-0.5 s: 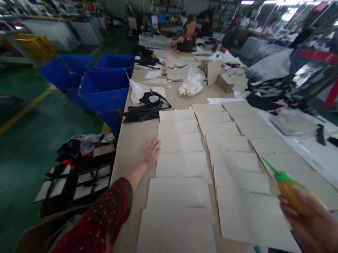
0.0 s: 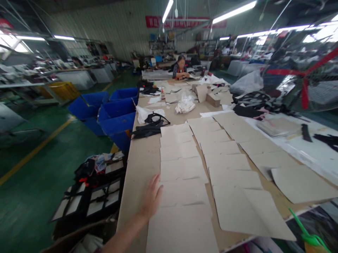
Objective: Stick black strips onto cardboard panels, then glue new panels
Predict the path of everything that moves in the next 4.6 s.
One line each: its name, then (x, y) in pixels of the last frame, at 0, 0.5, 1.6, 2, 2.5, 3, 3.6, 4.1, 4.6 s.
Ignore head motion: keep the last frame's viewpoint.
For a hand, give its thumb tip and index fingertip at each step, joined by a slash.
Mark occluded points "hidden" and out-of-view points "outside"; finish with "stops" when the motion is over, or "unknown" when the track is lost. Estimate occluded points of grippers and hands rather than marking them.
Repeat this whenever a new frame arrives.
glue bottle with green nozzle: (296, 191) outside (309, 235) (301, 227) (303, 225) (272, 217) (252, 212) (253, 212) (286, 193)
left hand: (160, 185)/(161, 174) (207, 248)/(211, 227) (250, 244)/(250, 228) (251, 245)/(250, 227) (251, 246)/(248, 227) (241, 236)/(238, 221) (230, 227)/(228, 216) (230, 228)/(228, 216) (220, 195)/(220, 190)

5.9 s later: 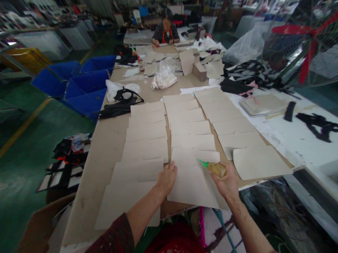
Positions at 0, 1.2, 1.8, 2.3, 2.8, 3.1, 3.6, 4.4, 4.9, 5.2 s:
glue bottle with green nozzle: (215, 169) (190, 167) (196, 146) (190, 146) (190, 147) (208, 138) (219, 149) (217, 143) (211, 131) (213, 129)
left hand: (171, 173)/(177, 169) (171, 173)/(175, 170) (172, 157)/(178, 150) (174, 157)/(177, 151) (175, 157)/(176, 151) (175, 156)/(177, 150) (173, 157)/(177, 142) stops
right hand: (211, 170)/(218, 164) (188, 170)/(193, 163) (193, 148)/(197, 142) (189, 148)/(190, 142) (189, 149)/(190, 143) (202, 139)/(210, 136) (215, 150)/(220, 145) (213, 143)/(219, 140) (210, 131)/(212, 127) (212, 129)/(214, 126)

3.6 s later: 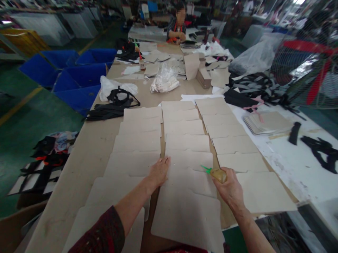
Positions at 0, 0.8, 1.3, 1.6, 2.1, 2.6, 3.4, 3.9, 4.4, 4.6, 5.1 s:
glue bottle with green nozzle: (219, 175) (218, 168) (211, 150) (214, 149) (208, 145) (184, 147) (196, 140) (208, 130) (208, 128) (206, 128) (199, 124)
left hand: (165, 177)/(172, 158) (164, 176)/(171, 158) (164, 175)/(170, 162) (164, 177)/(171, 160) (168, 177)/(170, 160) (172, 159)/(170, 154) (172, 155)/(170, 150) (167, 160)/(170, 147) (170, 155)/(169, 148) (171, 146)/(170, 143) (171, 144)/(169, 142)
right hand: (215, 176)/(220, 170) (212, 168)/(220, 163) (210, 151)/(213, 146) (213, 149)/(215, 146) (203, 146)/(209, 141) (183, 148)/(185, 143) (191, 141)/(198, 137) (205, 130)/(209, 127) (207, 129)/(209, 125) (204, 129)/(207, 126) (194, 125)/(200, 121)

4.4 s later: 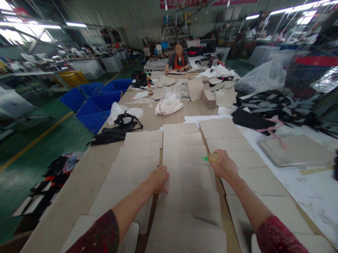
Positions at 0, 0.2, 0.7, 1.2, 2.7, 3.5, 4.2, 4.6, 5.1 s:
glue bottle with green nozzle: (213, 158) (211, 159) (201, 153) (180, 157) (202, 141) (199, 138) (177, 142) (179, 142) (202, 128)
left hand: (166, 191)/(167, 180) (169, 178)/(168, 173) (169, 175)/(168, 172) (169, 173)/(169, 170) (168, 158)/(167, 154) (168, 157)/(167, 154) (168, 157)/(168, 153) stops
right hand: (212, 159)/(215, 154) (208, 159)/(212, 156) (196, 155)/(202, 149) (179, 159)/(180, 153) (200, 141)/(203, 138) (195, 139)/(200, 135) (176, 143)/(177, 138) (178, 143)/(179, 139) (196, 129)/(204, 126)

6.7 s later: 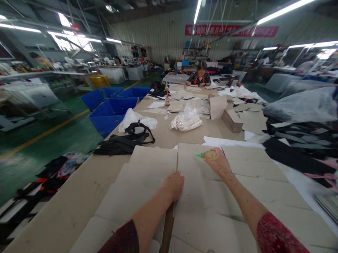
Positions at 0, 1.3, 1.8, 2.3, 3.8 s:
glue bottle with green nozzle: (209, 155) (228, 164) outside hidden hidden
left hand: (183, 188)/(182, 183) (177, 187)/(183, 182) (189, 184)/(185, 184) outside unknown
right hand: (205, 157)/(211, 152) (222, 162)/(228, 161) unknown

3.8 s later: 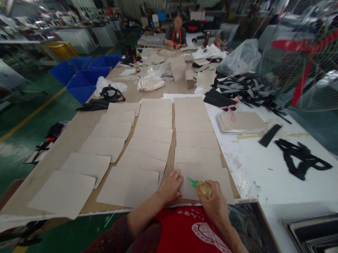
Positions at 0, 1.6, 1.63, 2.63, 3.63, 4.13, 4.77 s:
glue bottle with green nozzle: (204, 188) (240, 198) (240, 198) (228, 173) (207, 167) (197, 164) (201, 158)
left hand: (180, 197)/(183, 180) (179, 192)/(183, 173) (179, 192)/(183, 173) (179, 194)/(181, 174) (180, 198)/(182, 174) (180, 199)/(182, 174) (177, 173)/(180, 173)
right hand: (202, 191)/(206, 183) (234, 196)/(243, 194) (234, 196)/(243, 193) (223, 173)/(232, 170) unknown

